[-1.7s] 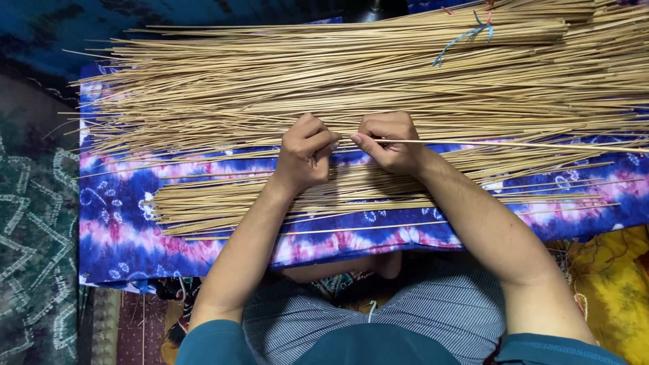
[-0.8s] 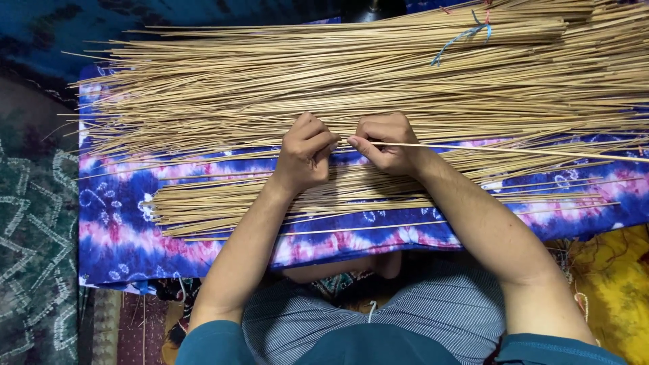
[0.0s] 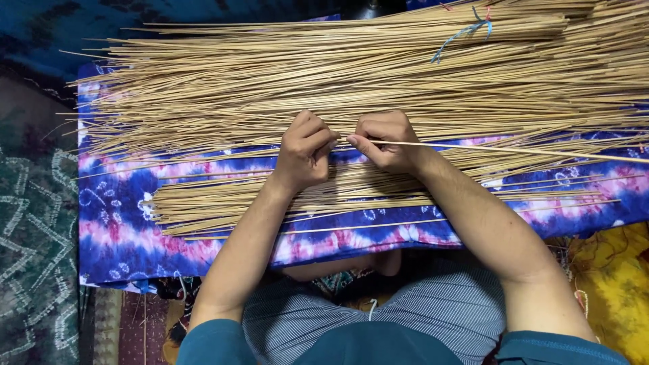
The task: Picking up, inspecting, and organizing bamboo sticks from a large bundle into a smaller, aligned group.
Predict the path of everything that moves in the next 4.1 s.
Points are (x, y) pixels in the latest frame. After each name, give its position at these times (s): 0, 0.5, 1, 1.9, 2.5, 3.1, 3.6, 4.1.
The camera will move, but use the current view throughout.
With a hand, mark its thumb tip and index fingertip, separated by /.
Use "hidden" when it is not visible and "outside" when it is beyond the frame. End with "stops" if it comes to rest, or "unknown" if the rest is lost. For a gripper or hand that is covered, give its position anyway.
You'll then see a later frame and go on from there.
long thin bamboo stick: (497, 149) (497, 149) (497, 150) (497, 167) (497, 152) (497, 153) (496, 133) (499, 140)
left hand: (336, 135)/(338, 142) (336, 136)/(338, 143) (334, 134)/(336, 142) (343, 143)/(345, 145) (339, 134)/(337, 137) (347, 142)/(335, 145) (341, 142)/(327, 143) (345, 149)/(326, 146)

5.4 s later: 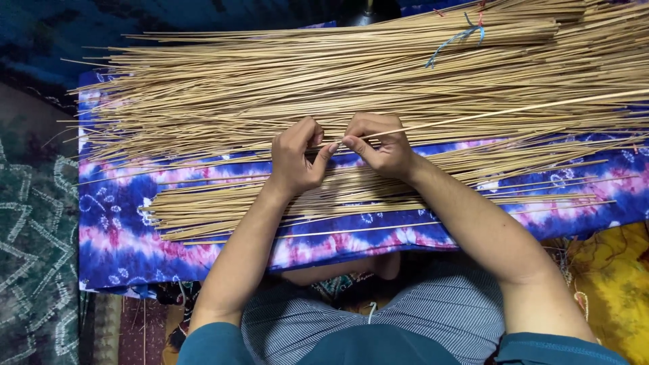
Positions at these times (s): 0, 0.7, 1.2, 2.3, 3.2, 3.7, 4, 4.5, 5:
long thin bamboo stick: (492, 114) (475, 75) (475, 67) (469, 76) (472, 79) (478, 110) (451, 136) (437, 89) (445, 174)
left hand: (339, 144)/(318, 146) (313, 125)/(300, 135) (314, 124)/(303, 134) (313, 124)/(305, 132) (290, 115)/(289, 115) (289, 114)/(284, 115) (311, 128)/(308, 129) (306, 130)/(306, 131) (326, 170)/(330, 161)
right hand: (344, 137)/(347, 148) (400, 91)/(430, 59) (387, 94)/(402, 90) (408, 83)/(407, 86) (432, 73)/(463, 53) (423, 98)/(451, 72) (361, 137)/(363, 122) (506, 66)/(491, 61) (346, 169)/(353, 169)

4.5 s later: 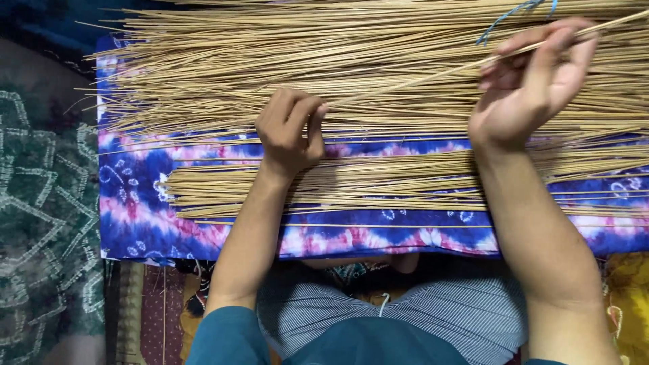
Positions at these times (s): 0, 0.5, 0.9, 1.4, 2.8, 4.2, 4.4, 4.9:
long thin bamboo stick: (487, 61) (482, 164) (478, 134) (493, 167) (518, 50) (310, 87) (308, 82) (316, 95)
left hand: (325, 105)/(325, 105) (345, 150)/(350, 141) (332, 136)/(334, 135) (354, 142)/(332, 143) (327, 109)/(322, 110) (235, 94)/(266, 91) (167, 94)/(200, 84) (181, 86)/(205, 83)
right hand: (581, 34)/(560, 27) (367, 151)/(375, 151) (396, 135)/(403, 136) (367, 147)/(374, 152) (548, 37)/(522, 46) (505, 36)/(525, 18) (578, 25)/(638, 4) (548, 41)/outside

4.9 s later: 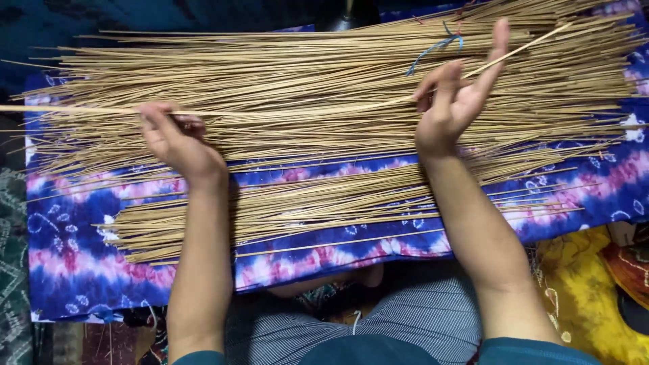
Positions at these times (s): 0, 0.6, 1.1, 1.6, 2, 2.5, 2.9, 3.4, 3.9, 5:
long thin bamboo stick: (279, 115) (388, 171) (360, 176) (347, 183) (349, 184) (348, 189) (346, 188) (369, 159) (334, 125) (354, 120)
left hand: (141, 112)/(167, 108) (300, 130)/(305, 139) (296, 116)/(289, 110) (299, 120)/(293, 112) (302, 122)/(294, 114) (302, 122)/(294, 115) (299, 123)/(292, 114) (280, 118)/(270, 119) (275, 119)/(263, 122) (289, 126)/(289, 128)
right hand: (463, 65)/(508, 31) (358, 166)/(336, 177) (347, 175)/(345, 147) (338, 193)/(328, 189) (343, 195)/(325, 198) (345, 197)/(318, 201) (338, 196)/(319, 199) (346, 153)/(344, 137) (405, 125)/(409, 108) (400, 105)/(407, 90)

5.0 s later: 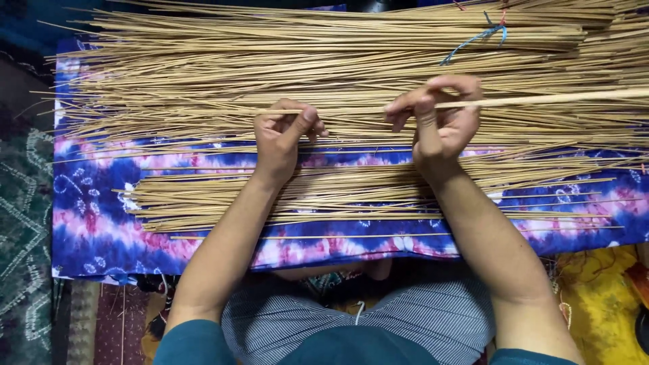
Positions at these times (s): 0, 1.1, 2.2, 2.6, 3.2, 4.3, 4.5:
long thin bamboo stick: (380, 109) (402, 177) (395, 189) (401, 192) (401, 196) stops
left hand: (313, 110)/(312, 112) (313, 110)/(314, 122) (321, 118)/(321, 126) stops
right hand: (432, 96)/(440, 82) (348, 147)/(347, 152) (347, 150)/(342, 153) (349, 151)/(347, 160) (350, 152)/(351, 164) (357, 157)/(357, 168) (357, 156)/(357, 167)

